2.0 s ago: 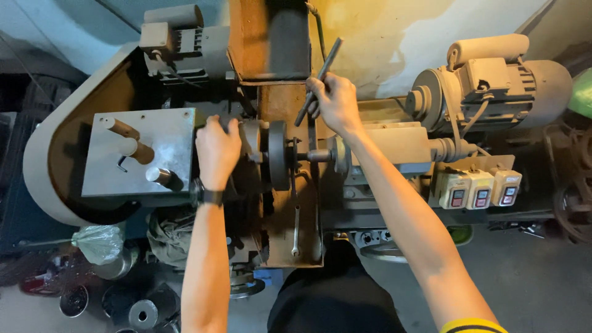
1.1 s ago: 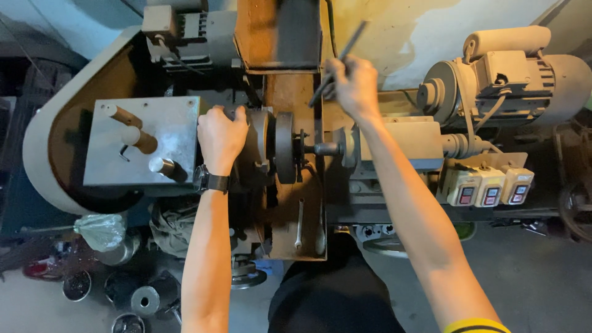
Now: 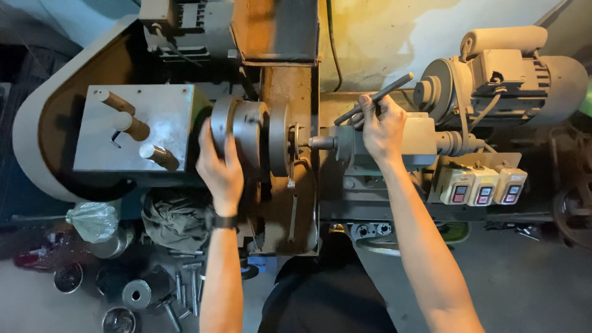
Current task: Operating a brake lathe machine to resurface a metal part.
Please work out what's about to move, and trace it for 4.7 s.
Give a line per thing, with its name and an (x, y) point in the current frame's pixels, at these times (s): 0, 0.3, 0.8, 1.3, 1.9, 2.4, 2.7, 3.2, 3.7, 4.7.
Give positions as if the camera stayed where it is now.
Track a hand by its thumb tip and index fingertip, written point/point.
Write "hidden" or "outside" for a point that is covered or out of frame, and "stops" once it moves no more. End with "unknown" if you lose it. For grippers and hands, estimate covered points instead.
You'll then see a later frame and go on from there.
metal T-handle chuck key: (374, 99) (375, 103) (285, 257) (390, 162) (368, 97) (366, 95) (370, 95) (368, 95) (298, 68) (364, 69)
small metal handwheel: (242, 271) (242, 271) (226, 277) (234, 275) stops
left hand: (233, 135)/(214, 118) (241, 222)/(226, 211) (224, 270)/(218, 275) (216, 250)/(200, 250) (229, 108)/(214, 102) (232, 185)/(208, 176) (229, 164)/(207, 153) (226, 109)/(203, 90) (231, 97)/(217, 104) (227, 105)/(210, 106)
right hand: (363, 95)/(362, 103) (374, 98)/(369, 103) (276, 262)/(276, 263) (378, 153)/(374, 154) (357, 93)/(355, 101) (356, 92)/(353, 97) (362, 90)/(357, 97) (358, 92)/(355, 101) (289, 63)/(293, 78) (352, 68)/(348, 76)

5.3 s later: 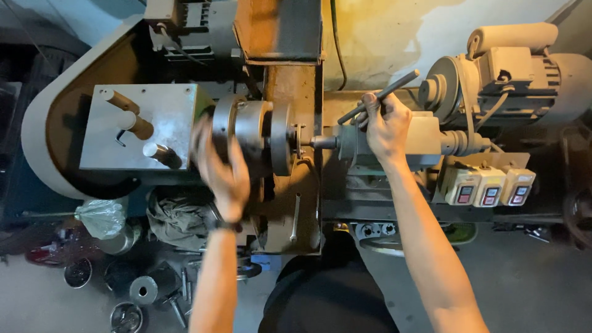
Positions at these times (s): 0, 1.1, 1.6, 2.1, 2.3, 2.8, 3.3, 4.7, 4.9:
metal T-handle chuck key: (378, 97) (301, 242) (308, 250) (384, 95) (381, 93) (377, 95) (382, 102) (388, 108) (387, 102)
left hand: (234, 139)/(209, 121) (220, 260)/(215, 268) (223, 252)/(218, 269) (248, 88)/(232, 95) (243, 95)/(227, 100) (245, 181)/(212, 171) (242, 173)/(218, 164) (254, 99)/(232, 84) (243, 89)/(229, 96)
right hand: (367, 93)/(365, 102) (293, 243)/(288, 247) (302, 252)/(297, 254) (376, 89)/(373, 94) (371, 90)/(369, 96) (368, 91)/(365, 99) (372, 98)/(369, 103) (382, 104)/(378, 105) (378, 96)/(374, 105)

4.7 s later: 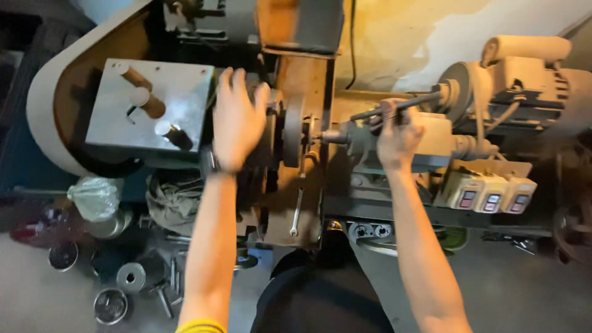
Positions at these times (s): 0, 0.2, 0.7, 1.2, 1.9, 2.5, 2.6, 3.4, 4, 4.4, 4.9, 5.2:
metal T-handle chuck key: (395, 106) (394, 101) (386, 102) (387, 103) (329, 62) (344, 50) (377, 49) (386, 91) (388, 93) (389, 95) (387, 99) (366, 79)
left hand: (265, 88)/(245, 72) (253, 80)/(238, 85) (255, 190)/(235, 180) (247, 123)/(229, 105) (255, 86)/(238, 98) (259, 86)/(239, 97) (254, 84)/(239, 93) (261, 79)/(243, 68) (246, 180)/(225, 170) (249, 134)/(229, 115) (253, 120)/(226, 94) (253, 90)/(236, 86)
right hand: (389, 102)/(385, 103) (385, 95)/(380, 104) (377, 99)/(376, 101) (377, 96)/(374, 101) (324, 57)/(324, 68) (334, 50)/(333, 63) (366, 49)/(360, 59) (376, 86)/(372, 94) (378, 88)/(374, 96) (378, 89)/(375, 98) (377, 95)/(373, 102) (359, 75)/(353, 83)

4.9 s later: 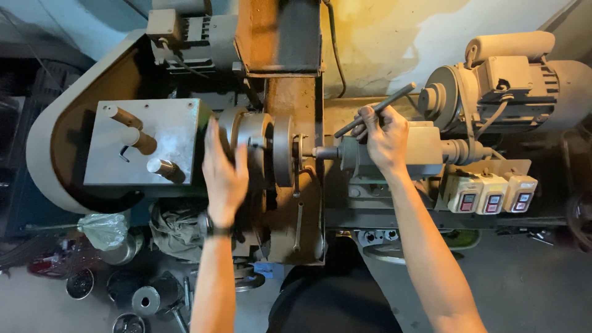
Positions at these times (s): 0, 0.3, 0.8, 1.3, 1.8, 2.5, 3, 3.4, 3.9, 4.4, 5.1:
metal T-handle chuck key: (375, 110) (351, 92) (301, 88) (359, 71) (378, 91) (379, 92) (320, 84) (301, 82) (365, 75) (369, 89) (370, 90)
left hand: (241, 143)/(212, 121) (240, 112)/(224, 109) (249, 104)/(230, 115) (242, 105)/(228, 109) (255, 203)/(231, 200) (243, 178)/(214, 168) (242, 107)/(225, 115) (240, 106)/(227, 110) (237, 114)/(229, 115) (251, 194)/(225, 185) (244, 150)/(213, 132)
right hand: (364, 108)/(361, 114) (343, 89)/(338, 97) (292, 93)/(300, 105) (352, 69)/(347, 79) (367, 86)/(364, 94) (369, 87)/(367, 96) (315, 73)/(315, 83) (291, 86)/(297, 99) (360, 76)/(353, 80) (362, 87)/(358, 90) (360, 88)/(358, 93)

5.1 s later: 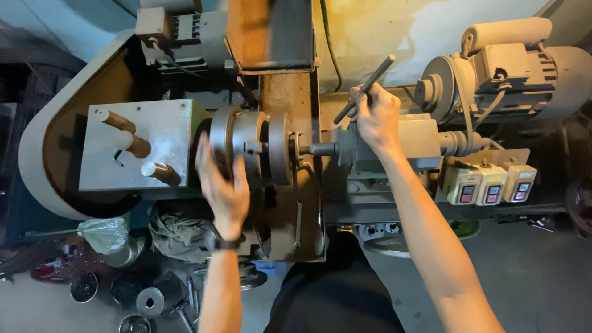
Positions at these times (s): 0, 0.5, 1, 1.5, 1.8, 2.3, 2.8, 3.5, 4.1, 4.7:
metal T-handle chuck key: (364, 90) (299, 84) (291, 89) (360, 86) (352, 90) (353, 90) (356, 92) (294, 87) (347, 69) (352, 88)
left hand: (238, 157)/(205, 141) (241, 102)/(222, 111) (242, 101)/(220, 113) (233, 123)/(217, 119) (248, 201)/(234, 191) (231, 153)/(208, 137) (239, 146)/(213, 129) (239, 108)/(221, 118) (233, 108)/(219, 113) (245, 203)/(219, 197)
right hand: (354, 88)/(352, 94) (289, 83)/(297, 97) (283, 91)/(291, 102) (354, 86)/(349, 89) (348, 91)/(343, 90) (350, 91)/(345, 90) (352, 93)/(347, 93) (285, 91)/(293, 105) (340, 66)/(336, 75) (348, 88)/(343, 88)

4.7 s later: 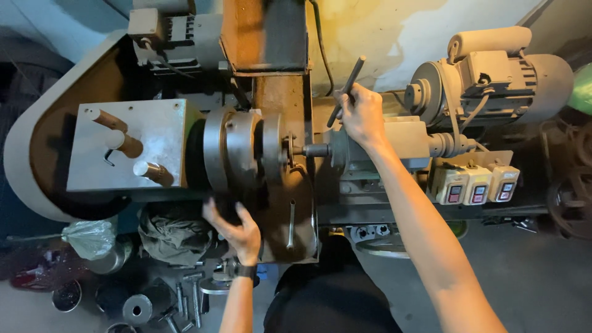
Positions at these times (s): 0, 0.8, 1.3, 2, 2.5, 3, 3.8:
metal T-handle chuck key: (346, 93) (349, 92) (347, 88) (283, 91) (350, 92) stops
left hand: (238, 206)/(212, 199) (247, 213)/(227, 204) (226, 116)/(213, 119) (231, 110)/(215, 120) (222, 137)/(209, 123) (227, 180)/(201, 170) (231, 141)/(205, 123)
right hand: (342, 93)/(337, 92) (344, 92)/(339, 94) (342, 88)/(337, 93) (276, 94)/(282, 105) (349, 92)/(344, 95) (344, 94)/(338, 94) (344, 94)/(338, 94)

